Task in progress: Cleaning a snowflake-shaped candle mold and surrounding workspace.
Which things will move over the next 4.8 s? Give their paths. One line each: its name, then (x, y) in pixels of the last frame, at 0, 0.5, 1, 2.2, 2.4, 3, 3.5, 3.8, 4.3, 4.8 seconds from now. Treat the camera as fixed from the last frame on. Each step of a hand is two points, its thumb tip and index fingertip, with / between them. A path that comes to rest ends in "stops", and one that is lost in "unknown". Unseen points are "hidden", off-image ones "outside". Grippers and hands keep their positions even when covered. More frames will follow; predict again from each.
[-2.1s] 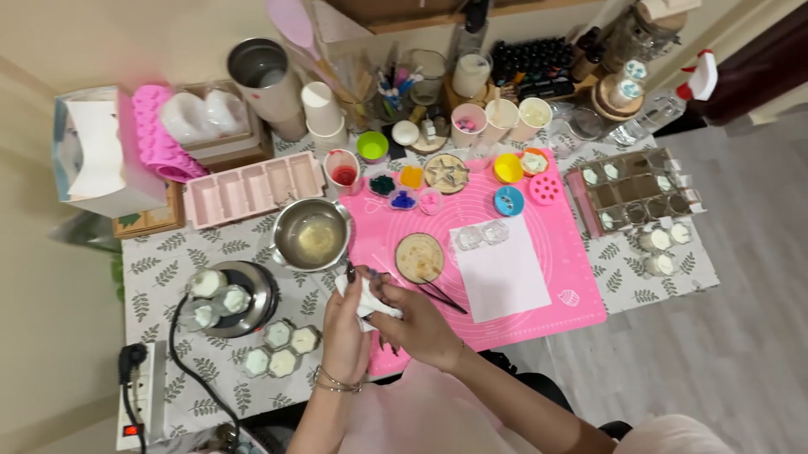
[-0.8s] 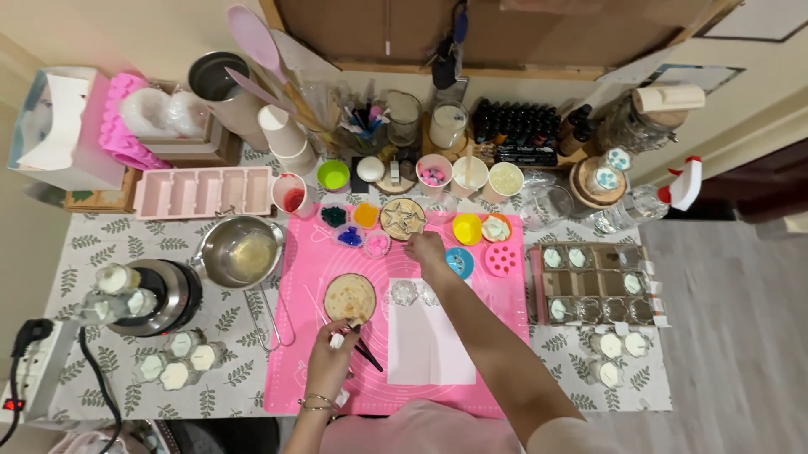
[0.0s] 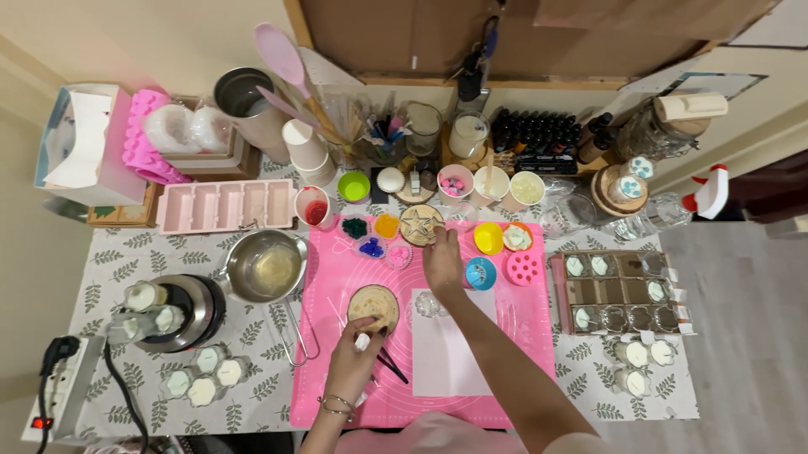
white paper tissue: (362, 342) (352, 339) (350, 325) (359, 284) (357, 288) (359, 286) (386, 322) (391, 353) (398, 370) (407, 386)
square white-green silicone mold: hidden hidden hidden (378, 214) (372, 216) (369, 213) (403, 238) (410, 261) (416, 272) (425, 286)
translucent snowflake silicone mold: hidden hidden hidden hidden hidden (438, 114) (434, 225) (464, 233) (465, 254) (478, 284)
left hand: (381, 335)/(373, 324) (370, 329)/(365, 320) (365, 313)/(366, 305) (365, 228)/(366, 215) (360, 232)/(360, 224) (357, 228)/(354, 219) (389, 262)/(389, 243) (392, 289)/(391, 266) (402, 301)/(402, 275) (416, 320)/(411, 286)
right hand: (429, 247)/(437, 228) (432, 244)/(437, 231) (427, 138)/(431, 110) (417, 162)/(411, 165) (425, 122)/(422, 123) (441, 128)/(433, 120) (451, 251)/(454, 223) (472, 257)/(483, 225) (487, 277)/(490, 248) (499, 307)/(487, 273)

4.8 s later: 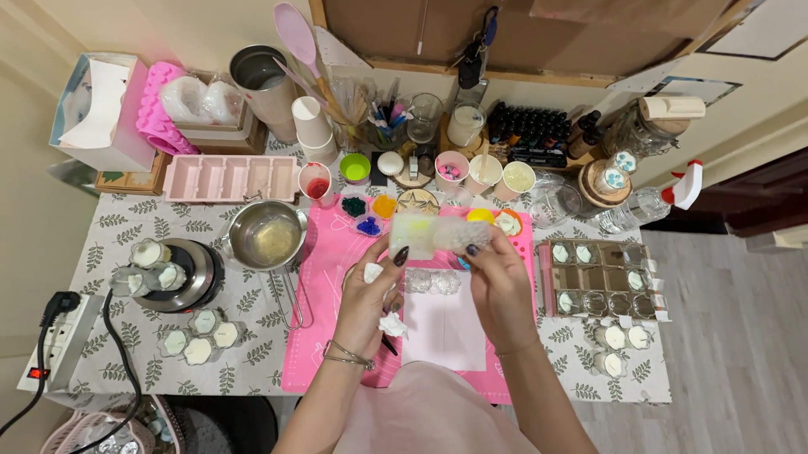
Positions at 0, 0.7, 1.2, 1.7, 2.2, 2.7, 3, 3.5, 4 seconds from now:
white paper tissue: (391, 323) (372, 328) (381, 332) (359, 319) (324, 361) (311, 374) (309, 358) (303, 394) (315, 272)
black tweezers: (389, 344) (389, 344) (389, 344) (389, 344) (389, 344) (389, 344) (377, 327) (383, 309) (349, 278)
square white-green silicone mold: (413, 236) (421, 269) (410, 270) (473, 299) (377, 337) (342, 366) (335, 354) stops
translucent snowflake silicone mold: (461, 236) (421, 257) (421, 252) (379, 288) (346, 345) (335, 359) (333, 349) stops
left hand: (403, 262)/(400, 237) (373, 256)/(383, 284) (377, 257)/(395, 279) (370, 290)/(376, 281) (336, 350)/(329, 329) (331, 357)/(328, 356) (333, 346)/(317, 346) (301, 360)/(283, 346) (287, 260)/(301, 245)
right hand: (478, 253)/(469, 224) (455, 293)/(444, 272) (444, 270)/(446, 237) (501, 299)/(495, 282) (390, 327)/(385, 320) (347, 350)/(349, 336) (382, 342)/(388, 329) (386, 331)/(386, 333) (334, 299)/(328, 298)

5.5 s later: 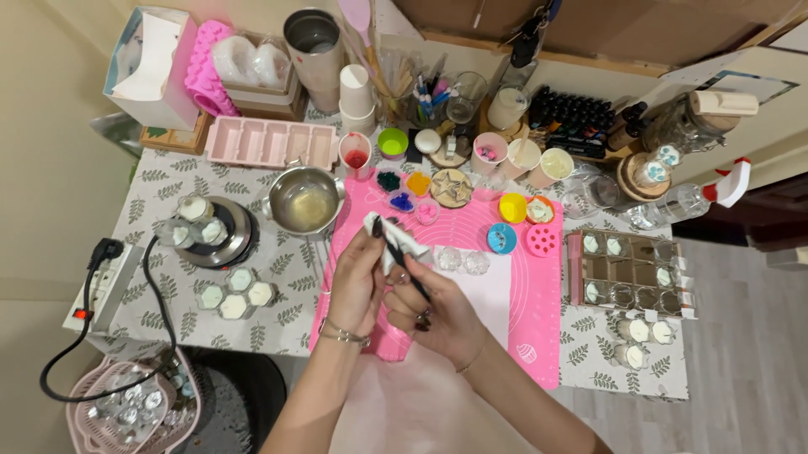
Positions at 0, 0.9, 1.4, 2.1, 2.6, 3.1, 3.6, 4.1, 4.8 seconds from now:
white paper tissue: (394, 242) (298, 232) (291, 212) (300, 216) (288, 203) (287, 206) (298, 200) (298, 223) (265, 257)
small round white container: (428, 141) (428, 141) (428, 141) (421, 135) (383, 138) (387, 143) (412, 135) stops
lime green silicone cup: (393, 141) (393, 141) (393, 141) (393, 141) (393, 141) (393, 141) (412, 139) stops
left hand: (377, 240)/(391, 232) (273, 220)/(283, 211) (262, 203)/(271, 192) (274, 205)/(285, 194) (263, 189)/(275, 179) (261, 191)/(273, 182) (273, 187)/(287, 179) (286, 197)/(296, 188) (245, 227)/(263, 242)
right hand: (411, 258)/(405, 284) (455, 104)/(462, 96) (443, 103)/(439, 94) (425, 152)/(425, 145) (389, 155)/(385, 147) (399, 143)/(405, 145) (421, 142)/(431, 148) (410, 209)/(410, 208) (346, 172)/(351, 128)

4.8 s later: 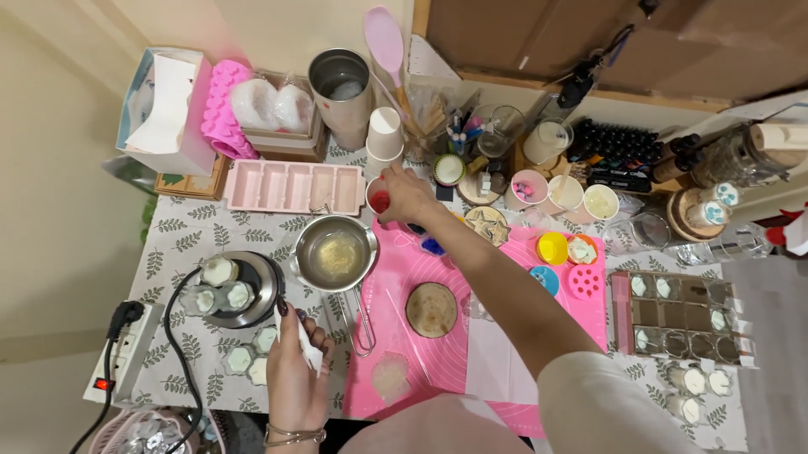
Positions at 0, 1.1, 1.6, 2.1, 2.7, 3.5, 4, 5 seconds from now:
white paper tissue: (309, 347) (408, 296) (464, 312) (481, 331) (508, 322) (489, 302) (516, 321) (515, 350)
paper cup with red wax: (380, 197) (414, 164) stops
left hand: (287, 313)/(306, 328) (403, 293)/(408, 284) (451, 309)/(448, 298) (456, 328)/(451, 321) (483, 325)/(484, 303) (458, 305)/(472, 317) (485, 325)/(486, 309) (495, 350)/(497, 345)
right hand: (382, 225)/(385, 175) (430, 313)/(425, 297) (485, 316)/(482, 315) (496, 349)/(496, 304) (539, 326)/(511, 318) (527, 318)/(513, 309) (549, 327)/(532, 314) (586, 296)/(573, 280)

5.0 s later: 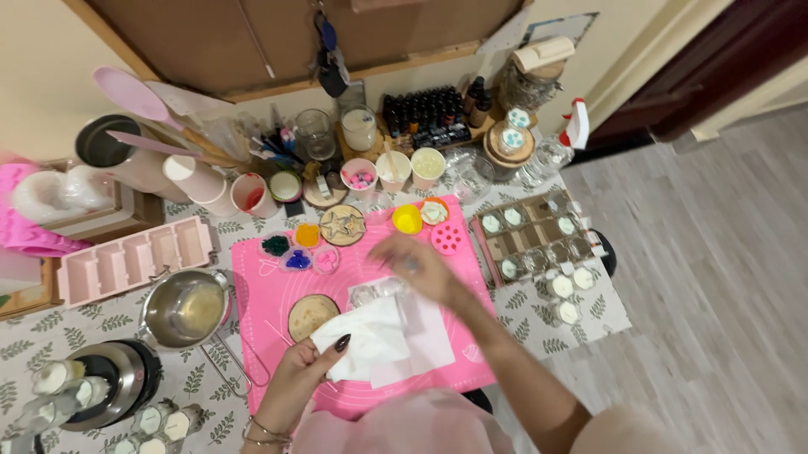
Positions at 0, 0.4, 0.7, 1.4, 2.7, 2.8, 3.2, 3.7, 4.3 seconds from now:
white paper tissue: (364, 339) (333, 307) (323, 315) (293, 293) outside outside (261, 343) outside outside
small shiny metal piece: hidden hidden hidden (398, 222) outside outside (425, 375) (203, 409) outside
left hand: (339, 350)/(348, 342) (311, 324)/(305, 340) (301, 332)/(306, 338) (276, 321)/(284, 306) outside outside/(440, 452) (234, 366)/(251, 343) outside outside
right hand: (395, 266)/(376, 257) (407, 156)/(389, 143) (400, 158)/(389, 136) (390, 229)/(396, 204) outside outside (417, 388)/(436, 356) (208, 425)/(193, 392) outside

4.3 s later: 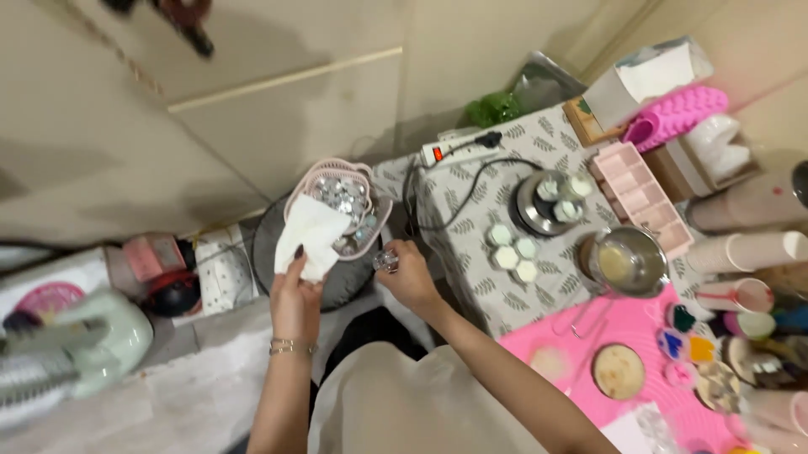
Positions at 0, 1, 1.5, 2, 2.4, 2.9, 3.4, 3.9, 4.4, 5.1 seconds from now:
white paper tissue: (311, 236) (270, 188) (300, 201) (526, 291) (591, 392) (643, 418) (635, 409) (646, 396) (644, 401) (649, 392)
small shiny metal piece: (386, 261) (337, 201) hidden hidden hidden hidden hidden hidden hidden hidden
left hand: (299, 260)/(300, 246) (260, 207)/(269, 198) (287, 221)/(291, 207) (498, 298)/(505, 285) (584, 376)/(587, 368) (627, 392)/(628, 391) (630, 394)/(626, 397) (652, 376)/(649, 377) (644, 388)/(642, 388) (649, 382)/(655, 378)
right hand: (380, 272)/(386, 249) (328, 214)/(344, 198) (356, 278)/(359, 272) (545, 309)/(532, 303) (611, 409)/(603, 384) (663, 442)/(653, 424) (667, 434)/(650, 415) (659, 414)/(649, 405) (648, 420)/(648, 406) (654, 412)/(649, 397)

